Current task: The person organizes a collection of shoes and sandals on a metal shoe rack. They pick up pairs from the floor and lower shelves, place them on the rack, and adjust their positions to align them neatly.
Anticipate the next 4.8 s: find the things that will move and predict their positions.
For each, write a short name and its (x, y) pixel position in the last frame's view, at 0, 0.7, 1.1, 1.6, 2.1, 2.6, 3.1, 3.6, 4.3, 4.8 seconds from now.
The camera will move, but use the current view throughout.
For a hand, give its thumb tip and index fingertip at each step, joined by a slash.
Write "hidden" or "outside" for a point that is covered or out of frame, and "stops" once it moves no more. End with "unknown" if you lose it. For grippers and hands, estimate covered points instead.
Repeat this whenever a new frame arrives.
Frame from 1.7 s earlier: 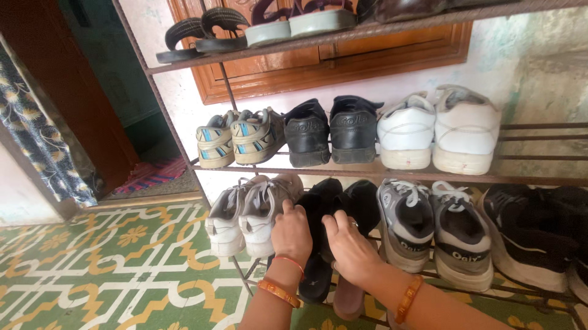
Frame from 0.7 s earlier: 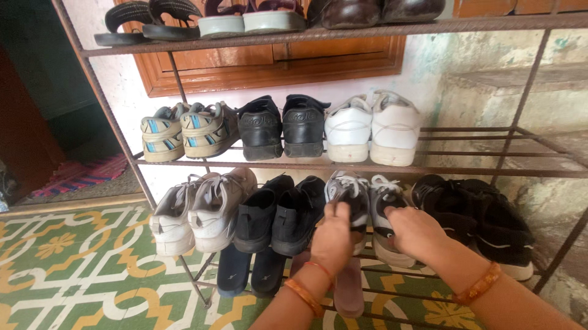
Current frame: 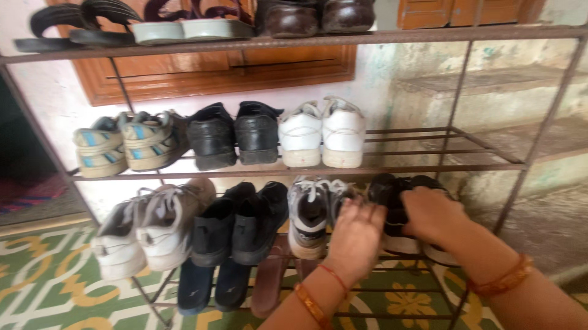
pink sandal: (269, 282) (269, 282) (269, 282) (269, 282) (269, 282) (257, 281) (257, 286) outside hidden hidden
pink sandal: (308, 270) (308, 270) (308, 270) (308, 270) (308, 270) (286, 284) (284, 289) outside hidden hidden
black sneaker with white sole: (393, 213) (394, 204) (391, 206) (405, 226) stops
black sneaker with white sole: (434, 215) (449, 217) (442, 217) (451, 225) stops
left hand: (372, 230)/(377, 207) (420, 233)/(422, 218) (419, 244)/(419, 214) (364, 297)/(367, 293) (261, 328)/(261, 305) (272, 311)/(267, 298) (282, 301)/(280, 296) (285, 293)/(286, 280) unknown
right hand: (408, 235)/(412, 216) (464, 233)/(456, 204) (459, 231)/(452, 208) (355, 283)/(356, 275) outside/(297, 299) (308, 324)/(292, 307) (296, 303)/(288, 283) (328, 300)/(318, 283) outside unknown

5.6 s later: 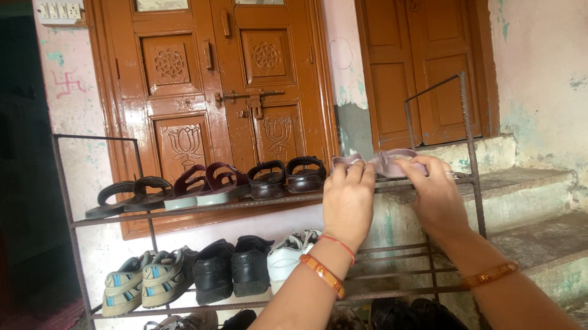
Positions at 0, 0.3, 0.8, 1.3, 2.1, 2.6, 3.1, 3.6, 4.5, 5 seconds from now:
dark leather sandal: (266, 181) (266, 181) (266, 181) (271, 177) (251, 175) (329, 264) (375, 252) (369, 259) (363, 255) (363, 255)
dark leather sandal: (305, 175) (305, 175) (305, 175) (309, 172) (309, 172) (408, 254) (426, 247) (412, 254) stops
left hand: (365, 185)/(368, 165) (372, 196)/(372, 162) (363, 199)/(353, 157) (275, 201)/(275, 183) (254, 243)/(254, 200) outside (408, 320)/(409, 282) (395, 306)/(393, 276) (377, 317)/(373, 279) outside
right hand: (422, 187)/(397, 160) (397, 189)/(401, 159) (373, 191)/(380, 157) (301, 197)/(290, 171) (296, 231)/(279, 197) outside (451, 324)/(433, 289) (424, 306)/(412, 277) (379, 315)/(384, 270) outside/(242, 329)

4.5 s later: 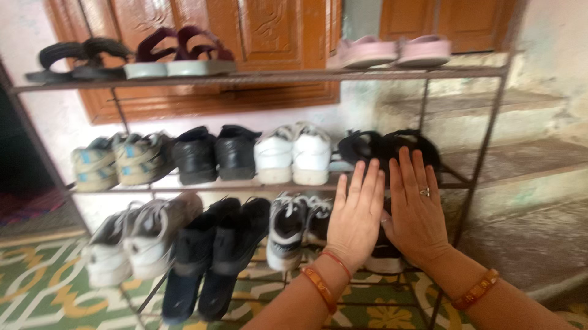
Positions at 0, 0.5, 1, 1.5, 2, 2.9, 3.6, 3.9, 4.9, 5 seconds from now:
navy slide sandal: (181, 295) (181, 295) (181, 295) (181, 295) (177, 297) outside outside outside outside outside
navy slide sandal: (216, 295) (216, 295) (216, 295) (216, 295) (214, 287) (190, 311) (92, 324) (88, 326) outside (320, 2)
left hand: (375, 206)/(378, 170) (238, 249)/(228, 213) outside outside/(161, 321) (180, 309)/(162, 308) (84, 321)/(66, 325) outside outside (116, 4)/outside outside
right hand: (377, 205)/(394, 159) (254, 253)/(233, 212) outside outside/(190, 303) (204, 326)/(196, 296) (191, 296)/(195, 289) outside/(103, 318) outside/(104, 320) (312, 83)/(311, 7) (317, 70)/(316, 8)

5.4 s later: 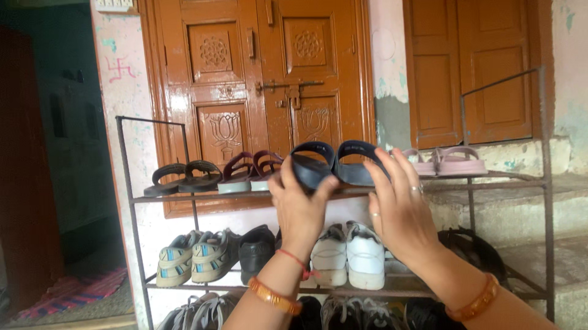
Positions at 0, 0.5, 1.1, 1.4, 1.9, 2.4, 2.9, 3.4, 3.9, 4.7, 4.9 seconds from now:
navy slide sandal: (312, 165) (316, 162) (313, 163) (327, 164) stops
maroon flip-flop with pale sole: (236, 174) (236, 174) (236, 174) (236, 174) (229, 172) (213, 179) (130, 317) outside outside outside outside
maroon flip-flop with pale sole: (266, 171) (266, 171) (266, 171) (266, 171) (265, 168) (258, 175) (202, 292) outside outside outside outside
left hand: (333, 183)/(286, 157) (321, 185)/(324, 162) (301, 193)/(299, 163) (248, 196)/(243, 173) (230, 197)/(233, 185) (205, 212)/(207, 190) outside outside outside outside outside
right hand: (372, 198)/(370, 164) (365, 202)/(377, 162) (327, 211)/(333, 169) (276, 200)/(271, 171) (274, 192)/(265, 180) (268, 207)/(250, 188) outside/(186, 317) outside outside outside outside

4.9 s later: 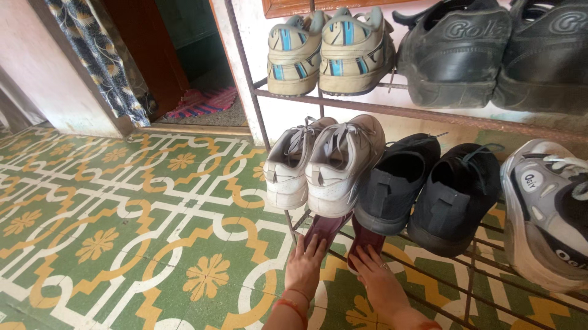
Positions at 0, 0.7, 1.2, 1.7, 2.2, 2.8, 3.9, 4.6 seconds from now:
left hand: (314, 261)/(323, 238) (332, 268)/(327, 241) (350, 251)/(344, 214) unknown
right hand: (360, 277)/(350, 254) (358, 291)/(355, 254) (352, 258)/(357, 212) (493, 157)/outside outside outside unknown

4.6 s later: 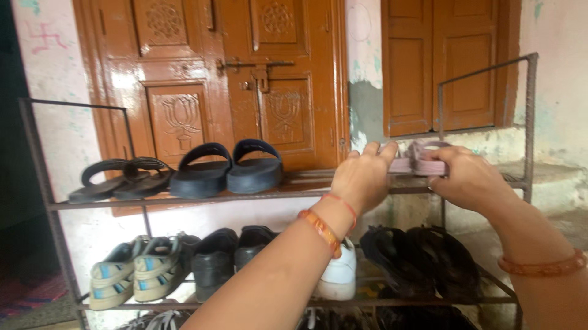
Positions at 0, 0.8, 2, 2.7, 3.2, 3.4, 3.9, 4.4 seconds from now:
pink sandal: (397, 161) (333, 165) (321, 174) hidden hidden hidden hidden hidden
pink sandal: (430, 159) (364, 166) (364, 167) hidden hidden hidden hidden hidden
dark leather sandal: (393, 261) (393, 261) (380, 251) outside outside outside outside outside
dark leather sandal: (443, 261) (443, 261) (417, 250) outside outside outside outside outside
left hand: (380, 174)/(390, 147) (347, 196)/(331, 156) (423, 311)/(402, 265) outside outside outside outside outside
right hand: (430, 181)/(428, 154) (356, 192)/(366, 158) (405, 252)/(415, 250) outside outside outside outside outside

